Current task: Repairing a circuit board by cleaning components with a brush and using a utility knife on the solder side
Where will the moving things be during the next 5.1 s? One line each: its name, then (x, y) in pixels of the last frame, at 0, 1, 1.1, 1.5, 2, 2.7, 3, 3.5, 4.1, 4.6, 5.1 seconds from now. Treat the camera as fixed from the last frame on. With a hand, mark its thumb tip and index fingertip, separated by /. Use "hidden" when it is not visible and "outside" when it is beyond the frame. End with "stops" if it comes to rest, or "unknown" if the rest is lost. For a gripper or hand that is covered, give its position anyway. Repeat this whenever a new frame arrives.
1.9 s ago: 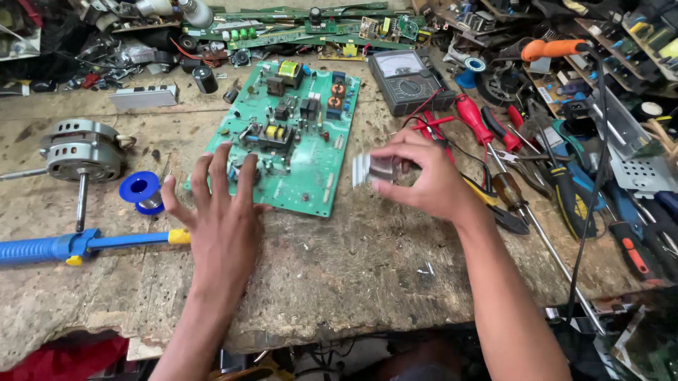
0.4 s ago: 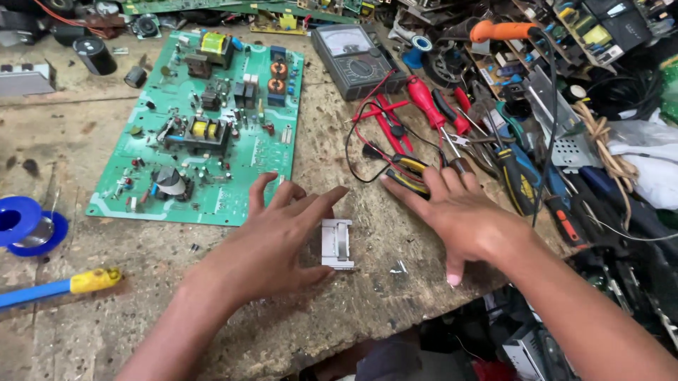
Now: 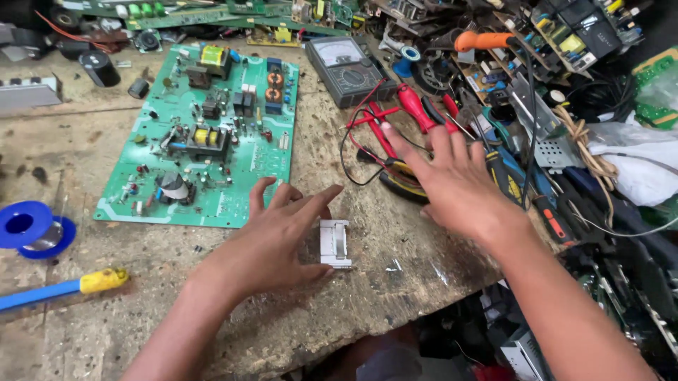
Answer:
small aluminum heat sink: (335, 243) (323, 238) (323, 238) (325, 237) (327, 237) (330, 239) (339, 235) (336, 196) (335, 175) (342, 180) (339, 180)
small black-handled brush: (383, 164) (407, 139) (416, 124) (356, 225) (350, 241) (363, 210) (393, 192) (426, 188) (392, 206) (394, 203) (381, 209)
left hand: (330, 275)/(338, 187) (317, 268)/(326, 183) (317, 266)/(325, 182) (328, 270)/(324, 168) (326, 269)/(319, 165) (328, 271)/(332, 169) (341, 258)/(344, 180) (332, 206)/(343, 179) (320, 178)/(331, 148) (327, 184)/(320, 140) (323, 185)/(315, 140)
right hand: (440, 208)/(385, 135) (391, 133)/(400, 138) (412, 106)/(423, 110) (371, 234)/(349, 222) (386, 236)/(357, 239) (388, 220)/(365, 205) (413, 203)/(393, 193) (437, 196)/(439, 186) (395, 224)/(405, 212) (396, 223)/(402, 211) (383, 229)/(387, 218)

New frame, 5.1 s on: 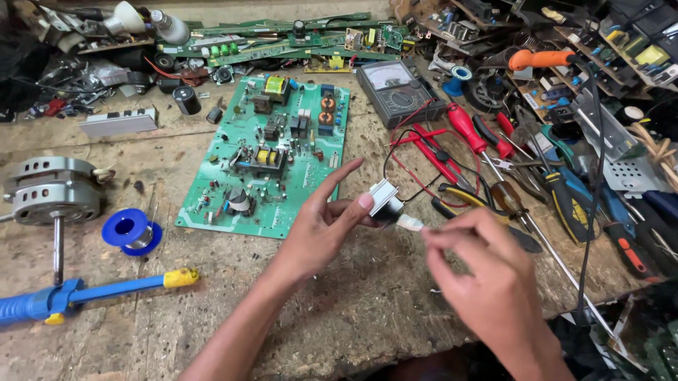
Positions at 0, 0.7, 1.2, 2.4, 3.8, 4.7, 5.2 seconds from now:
small aluminum heat sink: (383, 199) (380, 198) (380, 196) (382, 195) (394, 239) (390, 243) (383, 239)
small black-handled brush: (423, 229) (409, 255) (405, 245) (425, 215) (436, 260) (458, 241) (444, 254)
left hand: (368, 204)/(362, 161) (362, 196)/(360, 159) (358, 193)/(358, 167) (363, 194)/(352, 148) (393, 278)/(394, 179) (375, 266)/(400, 186) (394, 275)/(384, 186)
right hand: (426, 247)/(429, 237) (414, 276)/(413, 261) (410, 266)/(414, 256) (430, 232)/(437, 229) (448, 267)/(449, 270) (467, 248)/(465, 246) (452, 263)/(449, 258)

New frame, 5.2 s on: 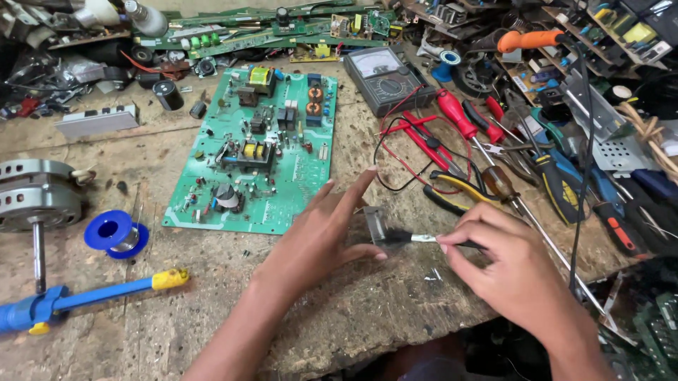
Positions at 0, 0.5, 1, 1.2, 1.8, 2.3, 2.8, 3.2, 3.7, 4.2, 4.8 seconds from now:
small aluminum heat sink: (375, 226) (379, 243) (380, 242) (376, 241) (381, 233) (389, 244) (381, 249) (384, 249) (383, 251) (383, 247) (375, 230)
small black-handled brush: (436, 239) (443, 268) (431, 295) (444, 274) (486, 252) (456, 243) (440, 249) (470, 241) (434, 247) (434, 256) (441, 253)
left hand: (387, 263)/(374, 173) (382, 277)/(388, 191) (385, 277)/(384, 188) (384, 278)/(386, 188) (353, 257)/(396, 186) (376, 256)/(388, 176) (372, 246)/(370, 164) (368, 247)/(368, 164) (372, 247)/(370, 163) (372, 246)/(372, 165) (355, 223)/(363, 171)
right hand: (445, 248)/(442, 243) (449, 277)/(451, 273) (434, 305)/(436, 304) (453, 281)/(453, 281) (495, 257)/(496, 254) (466, 250)/(462, 245) (453, 260)/(449, 254) (485, 258)/(479, 247) (447, 261)/(436, 245) (458, 267)/(444, 258) (459, 263)/(449, 252)

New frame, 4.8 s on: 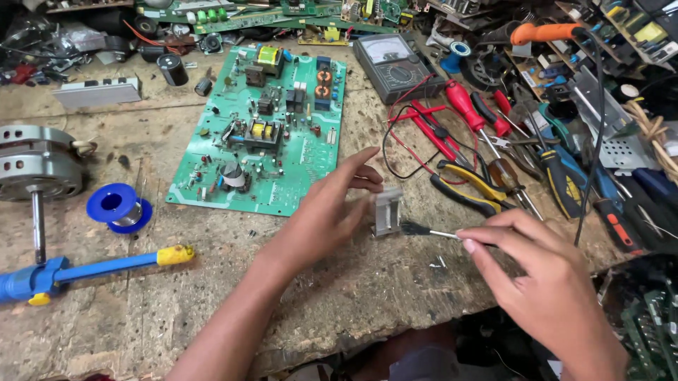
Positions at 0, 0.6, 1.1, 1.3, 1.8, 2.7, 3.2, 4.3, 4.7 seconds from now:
small aluminum heat sink: (387, 212) (401, 222) (399, 224) (396, 220) (400, 225) (403, 211) hidden (413, 228) (413, 216)
small black-handled brush: (453, 236) (445, 217) (421, 213) (452, 237) (472, 240) (487, 250) (501, 218) (488, 215) (489, 205)
left hand: (367, 204)/(378, 152) (415, 262)/(398, 168) (402, 256)/(396, 167) (402, 257)/(394, 168) (406, 260)/(396, 196) (397, 239)/(400, 162) (382, 230)/(451, 195) (385, 228)/(447, 191) (393, 247)/(426, 171)
right hand: (471, 247)/(461, 236) (460, 223)/(448, 213) (442, 215)/(424, 213) (469, 239)/(456, 234) (483, 247)/(480, 238) (500, 259)/(502, 244) (513, 221)/(519, 198) (498, 216)/(504, 198) (502, 210)/(507, 197)

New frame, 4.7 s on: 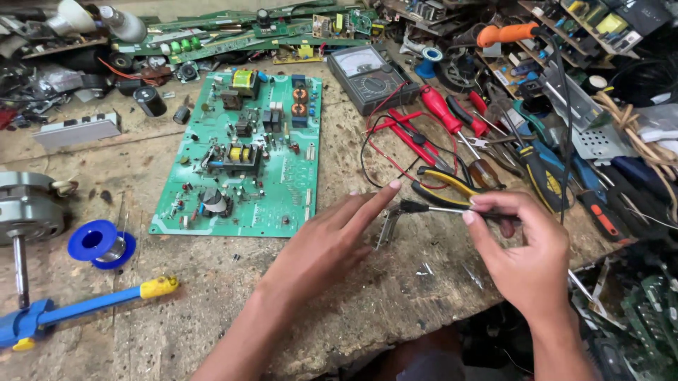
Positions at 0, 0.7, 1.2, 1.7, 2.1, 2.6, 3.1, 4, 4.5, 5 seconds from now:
small aluminum heat sink: (387, 228) (375, 212) (374, 211) (374, 206) (352, 193) (361, 207) (352, 218) stops
small black-handled brush: (459, 211) (410, 242) (433, 221) (429, 157) (401, 118) (385, 137) (383, 152) (370, 194) (364, 206) (379, 189)
left hand: (371, 259)/(393, 184) (368, 241)/(368, 184) (366, 240)/(368, 186) (367, 237)/(362, 165) (338, 222)/(349, 151) (347, 235)/(360, 163) (373, 247)/(343, 166) (361, 242)/(328, 153) (358, 247)/(333, 155) (352, 249)/(348, 157)
right hand: (471, 214)/(475, 202) (420, 242)/(418, 236) (444, 223)/(444, 206) (440, 161)/(432, 144) (405, 114)/(417, 70) (381, 131)/(389, 85) (381, 145)/(378, 105) (368, 201)/(361, 188) (358, 211)/(352, 204) (376, 190)/(372, 178)

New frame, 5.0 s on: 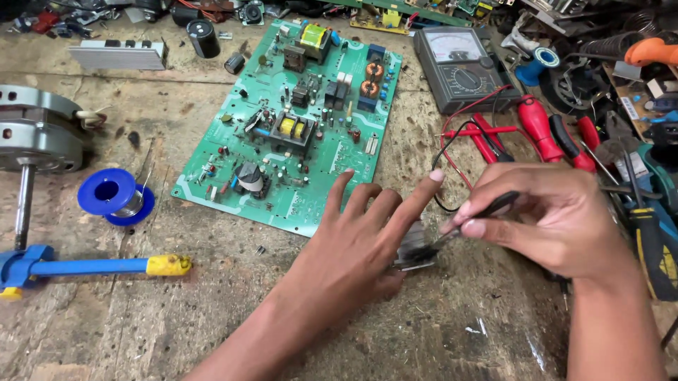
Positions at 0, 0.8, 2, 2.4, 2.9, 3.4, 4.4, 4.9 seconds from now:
small aluminum heat sink: (414, 247) (411, 226) (414, 212) (405, 211) (408, 228) (405, 224) (416, 228) (421, 236)
small black-handled brush: (462, 225) (452, 204) (479, 199) stops
left hand: (398, 282)/(437, 177) (378, 231)/(427, 167) (408, 251)/(415, 156) (403, 250)/(408, 152) (413, 261)/(421, 168) (412, 261)/(418, 165) (413, 263)/(422, 167) (419, 270)/(412, 165)
right hand: (464, 232)/(465, 216) (459, 215)/(463, 193) (485, 179)/(481, 129) (470, 275)/(440, 215) outside/(443, 331) outside outside outside

